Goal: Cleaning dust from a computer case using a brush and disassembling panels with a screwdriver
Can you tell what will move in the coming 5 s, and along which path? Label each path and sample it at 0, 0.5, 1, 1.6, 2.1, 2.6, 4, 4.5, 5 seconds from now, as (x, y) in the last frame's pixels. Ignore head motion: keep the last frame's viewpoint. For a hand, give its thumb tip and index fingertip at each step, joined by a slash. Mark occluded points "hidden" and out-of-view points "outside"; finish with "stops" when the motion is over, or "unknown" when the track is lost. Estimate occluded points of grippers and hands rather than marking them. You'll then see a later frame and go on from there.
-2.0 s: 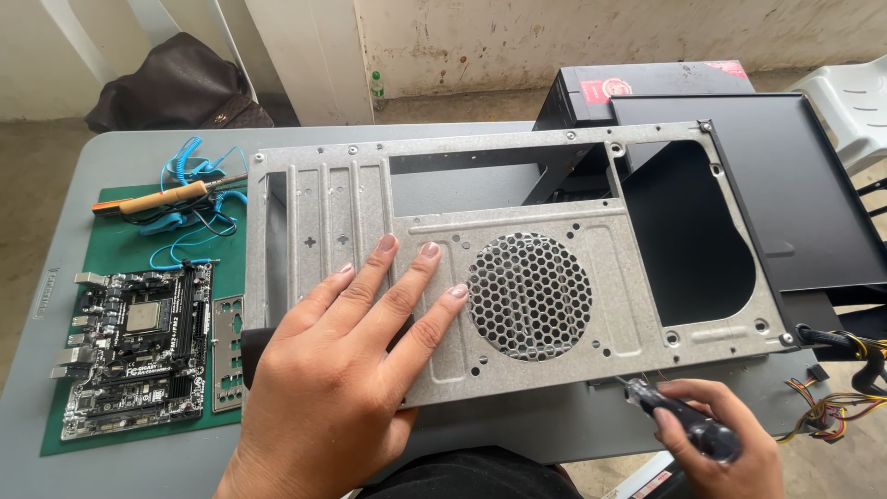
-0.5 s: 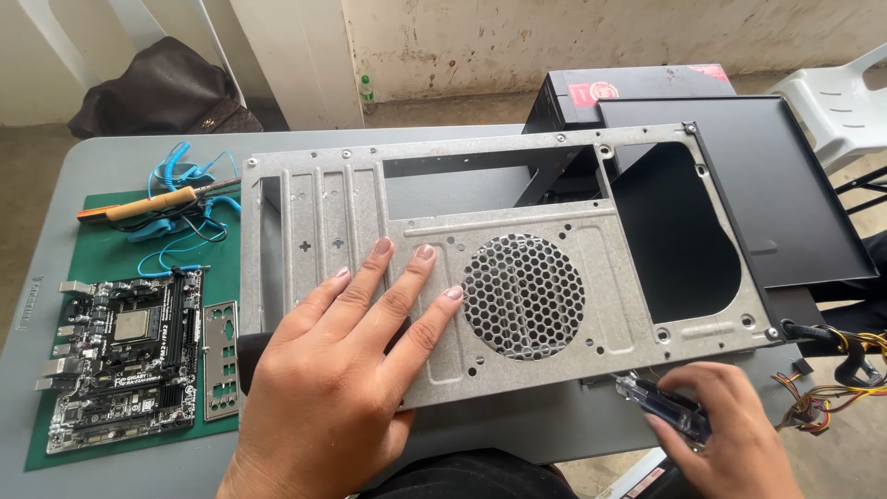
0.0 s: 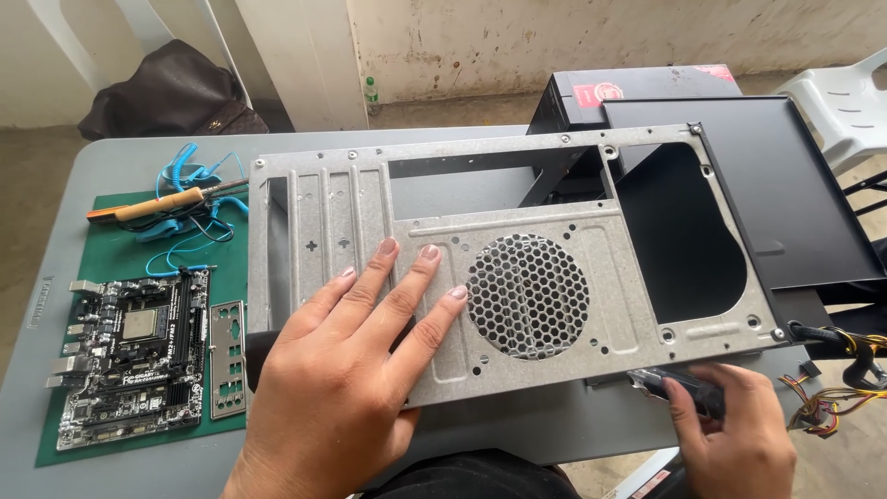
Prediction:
screwdriver with clear and black handle: (663, 387) (685, 410) (775, 467) outside outside outside (422, 411) (404, 408) (426, 402)
small silver screw: hidden hidden (598, 404) (736, 423) (730, 349) (723, 277) hidden hidden hidden
left hand: (400, 370)/(457, 296) (419, 401)/(474, 335) (585, 431)/(586, 384) (733, 436)/(741, 422) (757, 404)/(763, 376) (740, 322)/(711, 266) (445, 284)/(379, 181) (430, 270)/(381, 179) (427, 273)/(381, 184)
right hand: (663, 392)/(691, 371) (664, 401)/(671, 388) (818, 469)/(804, 463) outside outside outside (416, 401)/(416, 394) (399, 400)/(400, 393) (404, 395)/(412, 381)

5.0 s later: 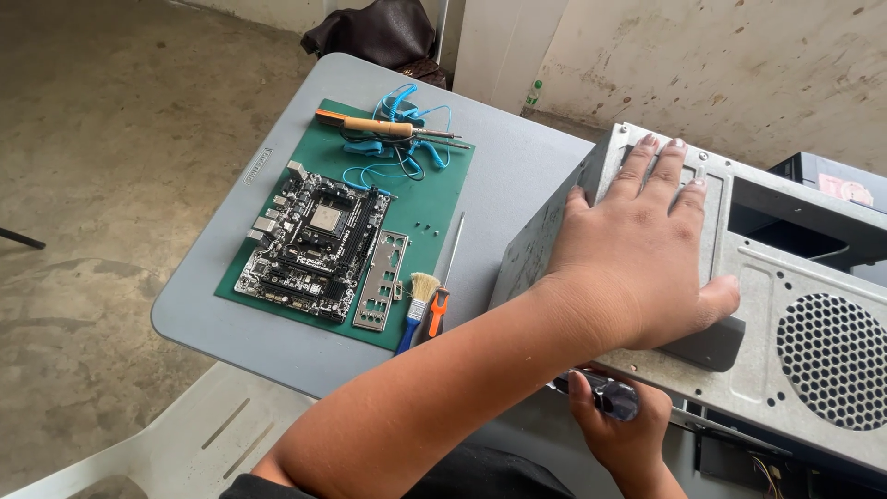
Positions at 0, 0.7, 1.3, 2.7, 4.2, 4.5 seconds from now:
screwdriver with clear and black handle: (596, 392) (590, 377) (564, 380) (555, 368) (571, 368) (569, 365)
left hand: (744, 277)/(698, 180) (739, 273)/(698, 178) (732, 268)/(695, 176) (721, 266)/(692, 176) stops
right hand: (577, 376)/(584, 368) (563, 380)/(611, 373) (537, 380)/(559, 325) (555, 376)/(551, 341) (584, 373)/(589, 370) (574, 357)/(628, 328)

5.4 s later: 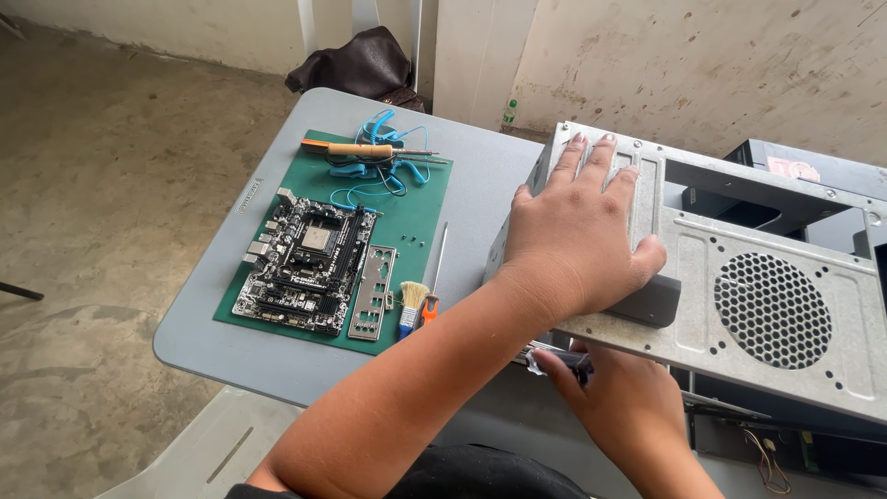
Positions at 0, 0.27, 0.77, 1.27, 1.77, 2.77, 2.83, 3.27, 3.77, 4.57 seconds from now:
screwdriver with clear and black handle: (546, 360) (547, 368) (561, 370) (562, 381) (562, 381) (556, 387) (553, 386) (552, 383) (545, 403) (556, 369)
right hand: (541, 357)/(572, 350) (532, 386)/(559, 351) (537, 372)/(547, 361) (553, 395)/(543, 372) (551, 395)/(542, 374) (541, 398)/(534, 381) (538, 397)/(532, 381) (544, 404)/(548, 380) (549, 431)/(543, 399) (559, 412)/(564, 338)

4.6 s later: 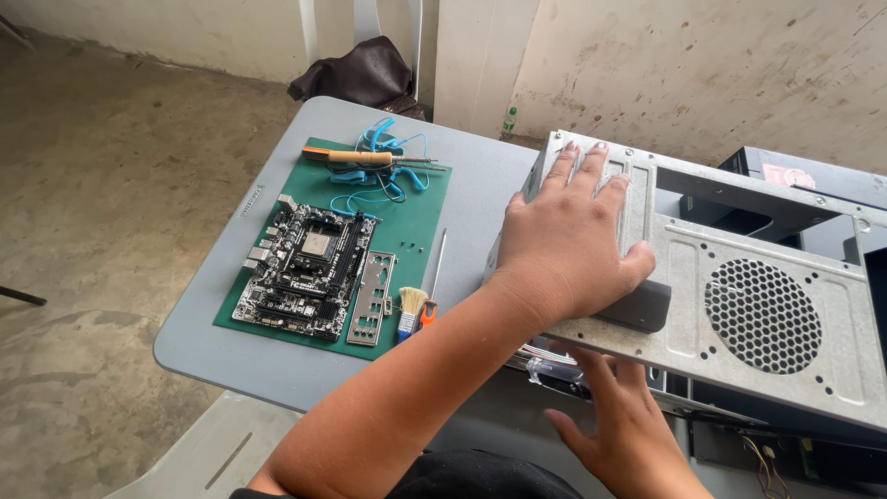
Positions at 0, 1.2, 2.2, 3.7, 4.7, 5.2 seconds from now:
gray metal computer case: (704, 281) (704, 281) (704, 281) (625, 249) (611, 237) (575, 216)
screwdriver with clear and black handle: (550, 373) (664, 485) outside (702, 449) (712, 458) (710, 454)
small silver screw: hidden (513, 415) hidden (850, 413) stops
left hand: (646, 245)/(622, 176) (451, 404)/(459, 402) outside (840, 342)/(796, 260) (851, 319)/(783, 230) (743, 279)/(734, 212)
right hand: (553, 416)/(558, 343) outside/(693, 488) outside outside/(695, 461) outside/(703, 481) outside

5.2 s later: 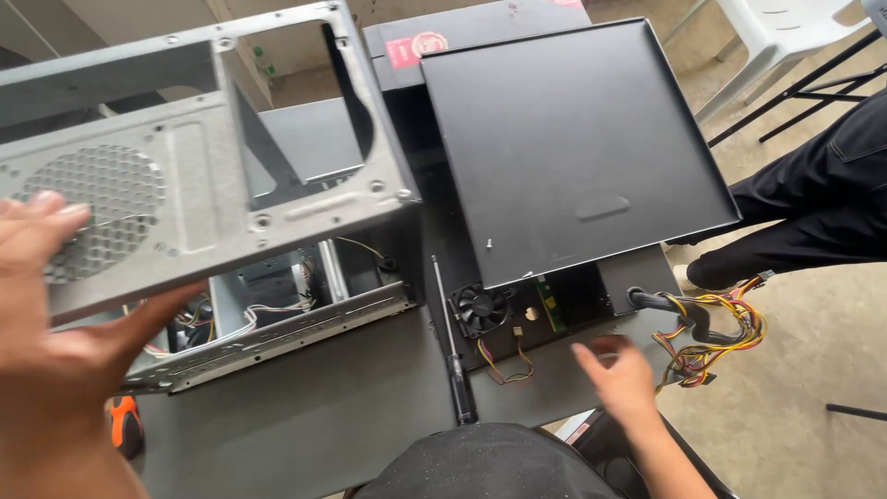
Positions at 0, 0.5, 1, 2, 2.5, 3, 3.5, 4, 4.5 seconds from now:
gray metal computer case: (187, 208) (167, 215) (160, 217) (205, 221) (185, 206) (207, 220) stops
black metal side panel: (571, 150) (578, 151) (577, 153) (643, 81) (619, 81) (670, 108) (684, 163) (683, 202) (776, 205)
small silver screw: (488, 244) (488, 244) (487, 250) (593, 134) (584, 165) (599, 191) (671, 284) (689, 317) (718, 333)
small silver screw: (528, 274) (528, 274) (526, 282) (640, 206) (604, 225) (633, 260) (675, 323) (692, 363) (751, 371)
left hand: (186, 278)/(75, 217) (189, 277)/(76, 218) (205, 282)/(71, 230) (237, 288)/(93, 243) (224, 291)/(105, 246) (490, 252)/(498, 237) (488, 238)/(498, 246) (491, 230)/(500, 236) (480, 237)/(469, 220)
right hand: (574, 348)/(585, 349) (523, 291)/(521, 266) (523, 299)/(523, 262) (654, 194)/(649, 181) (616, 213)/(605, 187) (641, 251)/(633, 223) (684, 312)/(664, 283) (704, 354)/(682, 331) (765, 358)/(759, 319)

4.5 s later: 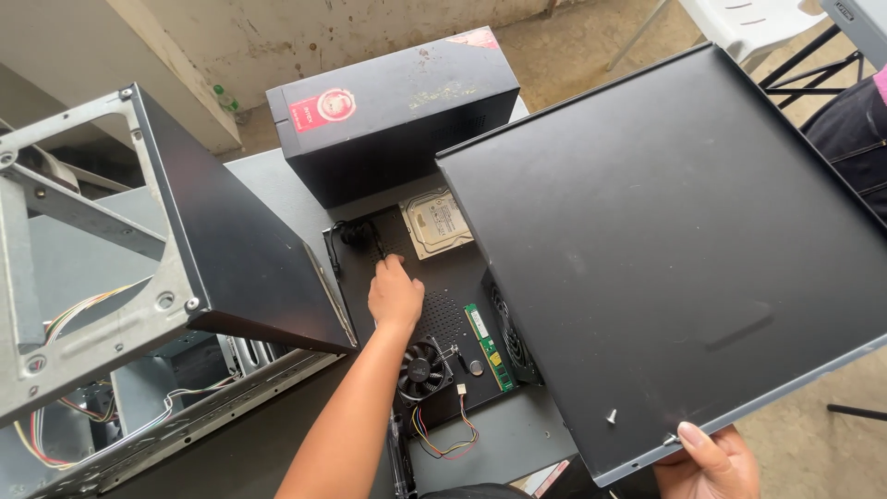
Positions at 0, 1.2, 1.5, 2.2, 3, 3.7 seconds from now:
gray metal computer case: (139, 284) (139, 284) (139, 284) (139, 284) (279, 224) (282, 270)
black metal side panel: (679, 256) (482, 217) (471, 208) (471, 199) stops
small silver screw: (611, 416) (408, 319) (364, 325) (382, 383) (382, 383) hidden
small silver screw: (671, 439) (432, 347) (396, 344) (441, 330) hidden hidden
left hand: (413, 280)/(402, 262) (381, 392)/(385, 394) (389, 401)/(384, 401) outside outside outside
right hand: (683, 426)/(683, 375) (479, 347)/(469, 331) (462, 338)/(460, 333) (464, 425)/(458, 415) (276, 340)/(288, 324) (280, 450)/(305, 421)

